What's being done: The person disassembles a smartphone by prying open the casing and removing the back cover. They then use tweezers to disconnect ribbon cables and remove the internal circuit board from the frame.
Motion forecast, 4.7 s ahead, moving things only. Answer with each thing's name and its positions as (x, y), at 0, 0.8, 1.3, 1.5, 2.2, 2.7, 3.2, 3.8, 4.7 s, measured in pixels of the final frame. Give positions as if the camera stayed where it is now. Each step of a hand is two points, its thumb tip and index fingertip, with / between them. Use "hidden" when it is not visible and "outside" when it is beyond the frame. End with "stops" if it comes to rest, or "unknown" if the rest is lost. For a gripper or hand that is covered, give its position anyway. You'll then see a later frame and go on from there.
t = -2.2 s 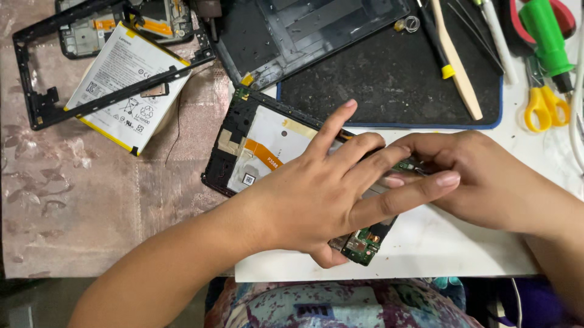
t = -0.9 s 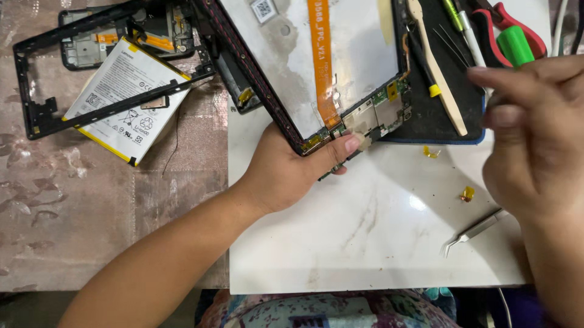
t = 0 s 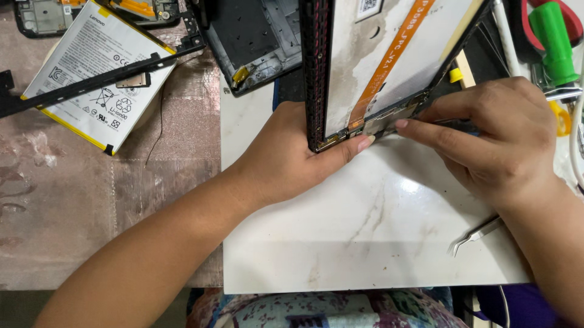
opened tablet chassis with orange ribbon cable and circuit board: (383, 41) (385, 46) (385, 44) (386, 43) (402, 52) (407, 56) (397, 52) (387, 41) outside
flat metal pry tool: (401, 129) (388, 126) (384, 123) (383, 125) (436, 128) (437, 129) (422, 117) (421, 120) (460, 118)
left hand: (367, 145)/(367, 130) (359, 139)/(356, 123) (357, 140)/(354, 121) (358, 140)/(350, 121) (361, 143)/(358, 124) (359, 141)/(356, 127) (359, 140)/(361, 122) (362, 137)/(359, 116) (368, 138)/(372, 112)
right hand: (419, 130)/(403, 124) (423, 130)/(393, 120) (434, 126)/(399, 121) (431, 125)/(401, 120) (414, 130)/(392, 126) (417, 129)/(393, 126) (424, 128)/(398, 126) (444, 126)/(424, 107) (473, 122)/(485, 120)

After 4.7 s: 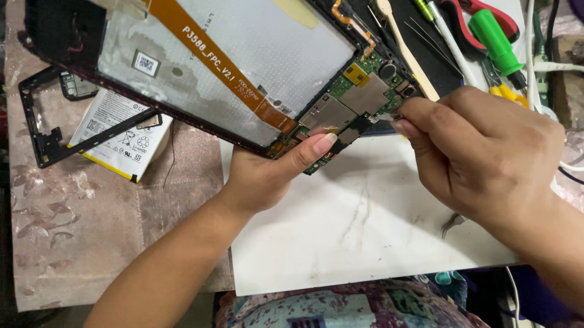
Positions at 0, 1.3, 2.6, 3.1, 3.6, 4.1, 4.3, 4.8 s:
opened tablet chassis with orange ribbon cable and circuit board: (219, 50) (207, 66) (216, 51) (220, 48) (223, 47) stops
flat metal pry tool: (391, 117) (365, 104) (370, 100) (369, 100) (372, 102) (377, 91) (377, 97) (367, 104)
left hand: (322, 144)/(325, 122) (323, 137)/(326, 126) (323, 131)/(322, 116) stops
right hand: (403, 119)/(408, 115) (380, 108)/(380, 99) (376, 104)/(378, 95) (383, 103)/(381, 93) (382, 106)/(384, 99) (393, 93)/(391, 88) (388, 100)/(394, 99) (377, 105)/(388, 102)

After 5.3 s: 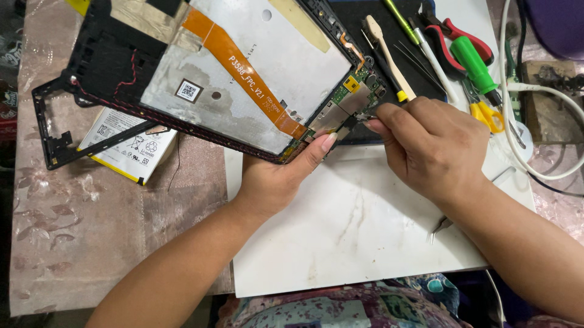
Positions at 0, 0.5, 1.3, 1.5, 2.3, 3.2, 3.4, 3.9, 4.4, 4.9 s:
opened tablet chassis with orange ribbon cable and circuit board: (235, 64) (232, 60) (260, 67) (260, 69) (247, 76) (244, 59) (246, 58) (248, 59) (240, 60) (236, 63)
flat metal pry tool: (365, 118) (364, 116) (371, 126) (370, 127) (358, 141) (364, 132) (364, 132) (364, 133) (363, 134) (366, 129)
left hand: (328, 144)/(329, 130) (327, 142)/(328, 132) (331, 150)/(331, 136) (331, 151)/(332, 137) (332, 149)/(334, 134) (312, 127)/(318, 118) (310, 129)/(318, 122) (312, 133)/(319, 124) (314, 135)/(319, 122) (317, 140)/(320, 130)
right hand: (373, 119)/(383, 115) (370, 119)/(381, 112) (377, 128)/(382, 127) (377, 129)/(381, 129) (368, 144)/(373, 140) (379, 139)/(364, 139) (380, 140)/(365, 140) (374, 139)/(368, 135) (374, 140)/(367, 137) (374, 135)/(371, 130)

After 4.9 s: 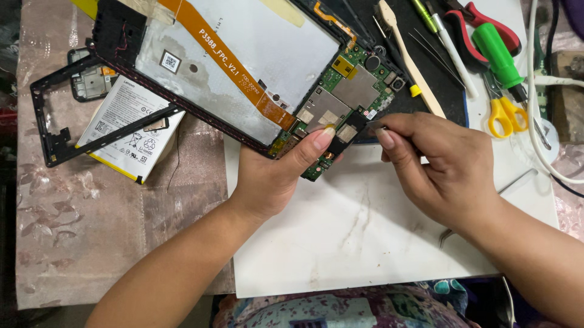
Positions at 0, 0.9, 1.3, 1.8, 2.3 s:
opened tablet chassis with orange ribbon cable and circuit board: (243, 60) (220, 87) (224, 74) (208, 56) (219, 54)
flat metal pry tool: (376, 128) (374, 127) (392, 111) (440, 98) (431, 85)
left hand: (324, 138)/(327, 128) (334, 149)/(337, 136) (327, 144)/(328, 128) (305, 122)/(307, 107) (311, 122)/(314, 108)
right hand: (383, 133)/(380, 129) (380, 129)/(371, 128) (397, 124)/(388, 104) (435, 115)/(426, 73) (434, 116)/(429, 72)

